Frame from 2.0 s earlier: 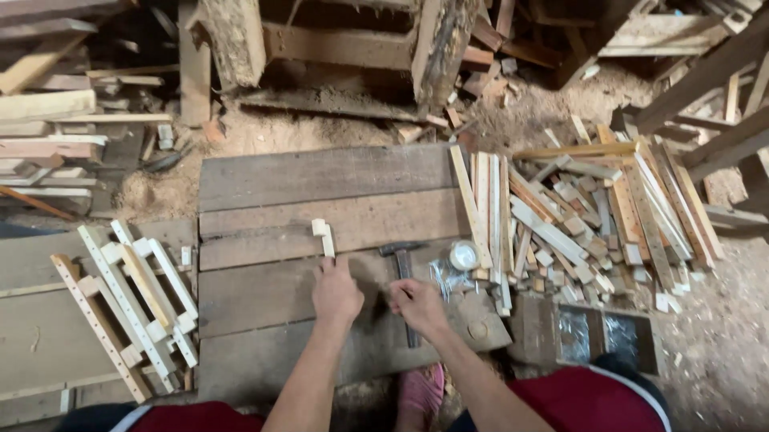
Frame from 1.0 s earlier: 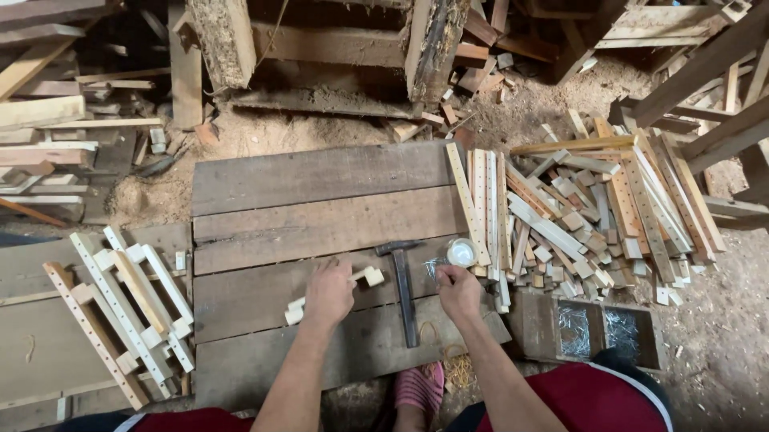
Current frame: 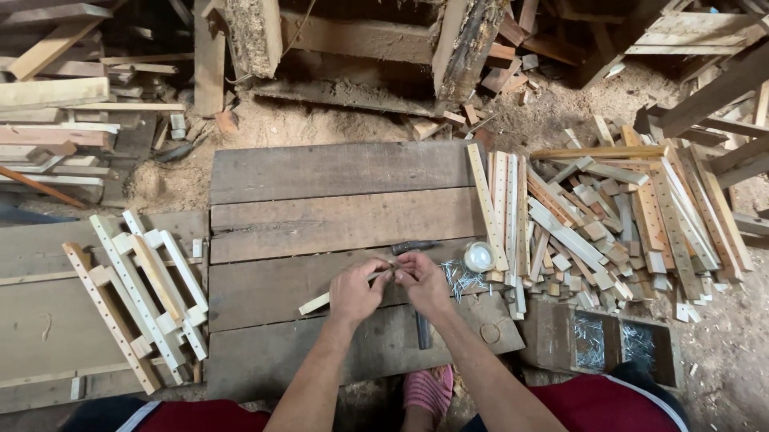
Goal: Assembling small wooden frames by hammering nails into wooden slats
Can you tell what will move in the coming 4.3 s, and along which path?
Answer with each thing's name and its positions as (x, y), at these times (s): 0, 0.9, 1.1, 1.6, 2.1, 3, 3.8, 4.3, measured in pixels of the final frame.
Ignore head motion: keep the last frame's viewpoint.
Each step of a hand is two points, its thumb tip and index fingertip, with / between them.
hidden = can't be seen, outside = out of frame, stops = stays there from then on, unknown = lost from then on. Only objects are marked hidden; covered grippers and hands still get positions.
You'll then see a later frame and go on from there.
dark metal hammer: (419, 288) (429, 273) (417, 278) (409, 288) (421, 291) (412, 282) (422, 281) (422, 281)
right hand: (398, 274)/(396, 258) (422, 282)/(425, 292) (425, 294)/(416, 307) (415, 305)/(416, 325) (425, 312)/(417, 317) (413, 297)/(420, 312) (437, 289)/(440, 293) (455, 281)/(464, 281)

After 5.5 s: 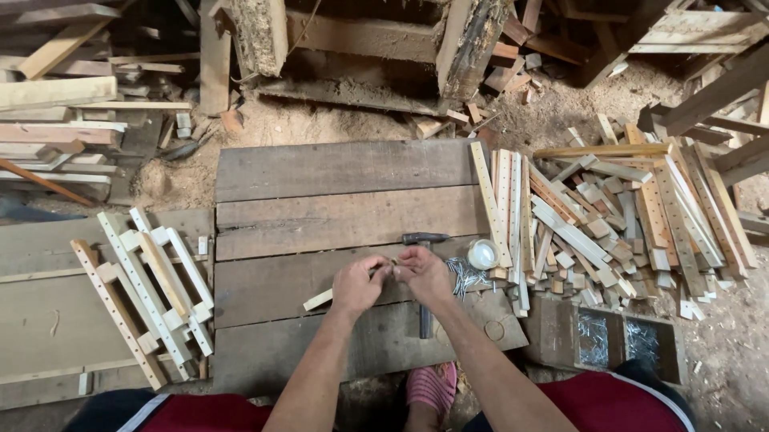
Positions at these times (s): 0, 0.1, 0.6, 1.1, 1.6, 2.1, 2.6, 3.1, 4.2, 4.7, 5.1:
short pale wooden slat with end blocks: (351, 286) (349, 286) (349, 285) (349, 285) (347, 285) (349, 286) (346, 285) (358, 268) (427, 286) (436, 280) (435, 276)
dark metal hammer: (424, 280) (424, 280) (433, 268) (414, 289) (419, 292) (412, 285) (418, 292) (431, 288) (432, 299) stops
long wooden slat with drilled holes: hidden hidden hidden hidden hidden hidden hidden hidden (533, 215) (533, 215) (542, 228)
left hand: (387, 269)/(389, 265) (385, 267)/(388, 262) (381, 267)/(386, 263) (384, 268)/(384, 259) (382, 267)/(387, 264) (381, 273)/(381, 257) (385, 267)/(380, 253) (370, 264)/(369, 265) (434, 267)/(433, 263) (441, 262)/(441, 252) (440, 263)/(428, 248)
right hand: (394, 271)/(401, 255) (408, 264)/(415, 259) (427, 274)/(426, 286) (417, 302)/(420, 317) (422, 306)/(417, 312) (413, 297)/(421, 310) (417, 303)/(420, 307) (428, 284)/(442, 311) (423, 306)/(421, 319) (529, 253)/(545, 254) (548, 265)/(534, 266)

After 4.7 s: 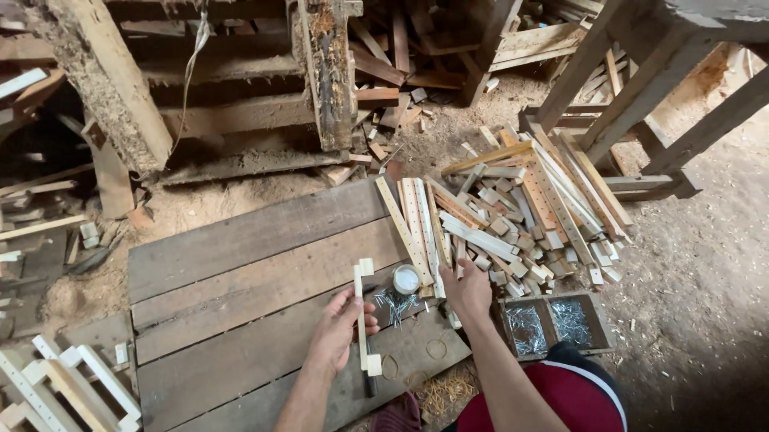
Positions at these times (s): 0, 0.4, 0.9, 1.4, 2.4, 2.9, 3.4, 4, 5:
short pale wooden slat with end blocks: (362, 317) (361, 313) (329, 304) (315, 339) (344, 323) (353, 324) (355, 326) (333, 309) (334, 307)
long wooden slat with drilled holes: (436, 228) (442, 242) (302, 292) (311, 310) (327, 310) stops
thin white glue applicator stick: hidden hidden hidden hidden (416, 284) (381, 277) (388, 277) (354, 352) (354, 348)
left hand: (360, 299)/(362, 288) (360, 300)/(352, 287) (324, 278)/(339, 288) (320, 295)/(327, 325) (342, 301)/(347, 291) (355, 303)/(362, 294) (356, 309)/(367, 294) (331, 289)/(331, 289) (331, 287)/(331, 284)
right hand: (443, 267)/(460, 263) (459, 273)/(449, 277) (358, 342)/(358, 356) (420, 292)/(428, 282) (422, 284)/(416, 293) (398, 286)/(394, 288) (402, 288)/(397, 290) (371, 352)/(368, 353) (369, 353)/(368, 353)

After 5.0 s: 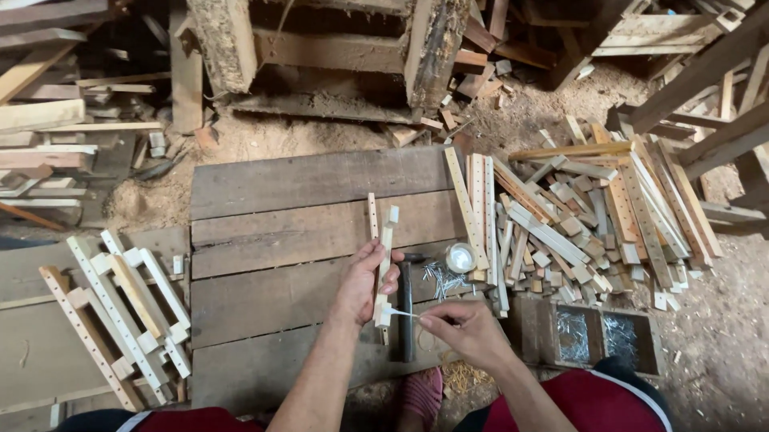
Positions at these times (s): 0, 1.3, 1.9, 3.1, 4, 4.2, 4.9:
short pale wooden slat with end blocks: (386, 268) (411, 266) (414, 260) (341, 214) (328, 218) (334, 216) (368, 222)
long wooden slat with drilled holes: (379, 269) (379, 269) (374, 257) (332, 229) (317, 232) (321, 233) (360, 238)
left hand: (387, 248)/(387, 244) (385, 251)/(385, 255) (375, 261)/(373, 250) (331, 229)/(330, 208) (315, 230)/(313, 211) (318, 230)/(318, 211) (358, 235)/(359, 217)
right hand: (422, 322)/(418, 322) (405, 276)/(409, 275) (414, 272)/(420, 254) (340, 229)/(343, 209) (328, 232)/(333, 213) (335, 231)/(338, 211) (368, 234)/(375, 214)

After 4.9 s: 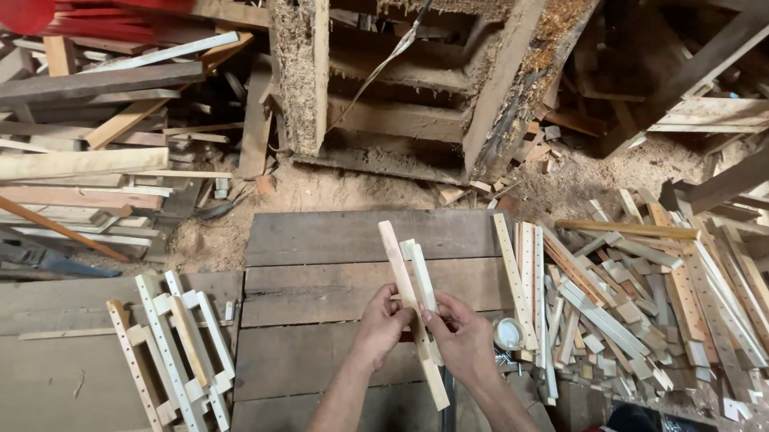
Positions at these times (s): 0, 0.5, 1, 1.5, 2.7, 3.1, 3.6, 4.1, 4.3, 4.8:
short pale wooden slat with end blocks: (425, 301) (420, 305) (418, 306) (418, 307) (392, 290) stops
long wooden slat with drilled holes: (413, 314) (412, 315) (411, 315) (411, 313) (387, 292) stops
left hand: (412, 310)/(414, 291) (409, 310)/(412, 290) (410, 310)/(413, 291) (417, 295)/(414, 289) (395, 280)/(386, 273) stops
right hand: (426, 314)/(431, 292) (422, 319)/(425, 295) (420, 324)/(423, 302) (417, 324)/(426, 303) (428, 356)/(427, 335) (428, 354)/(431, 334) (430, 352)/(433, 332) (430, 350)/(431, 333) (430, 351)/(430, 333) (421, 361)/(424, 339)

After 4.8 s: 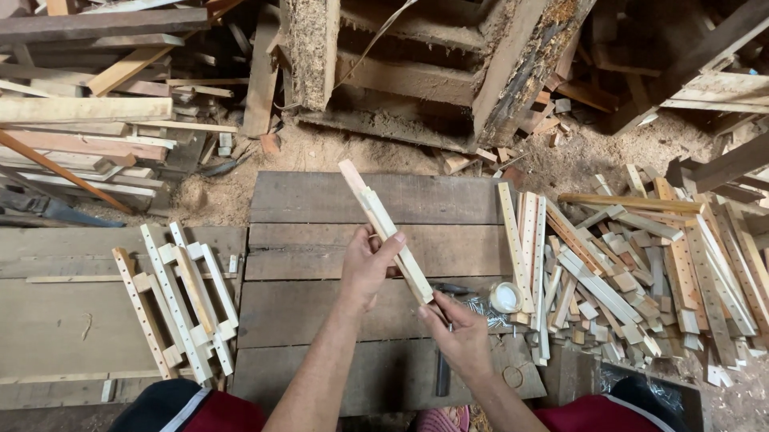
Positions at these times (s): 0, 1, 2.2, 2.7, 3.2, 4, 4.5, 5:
short pale wooden slat with end blocks: (399, 246) (422, 277) (375, 295) stops
long wooden slat with drilled holes: (393, 247) (408, 282) (372, 293) stops
small steel nail: hidden hidden hidden hidden hidden hidden (473, 307) (418, 277)
left hand: (401, 235)/(390, 233) (392, 250)/(413, 253) (393, 279)/(387, 281) (400, 282)/(397, 270) (405, 274)/(397, 268) (406, 277)/(398, 267) (408, 276)/(400, 264) (407, 271)/(406, 265)
right hand: (420, 315)/(424, 296) (433, 302)/(412, 309) (413, 262)/(417, 263) (409, 253)/(416, 255) (410, 251)/(413, 257) (473, 315)/(472, 308) (475, 317)/(473, 313) (427, 276)/(426, 266)

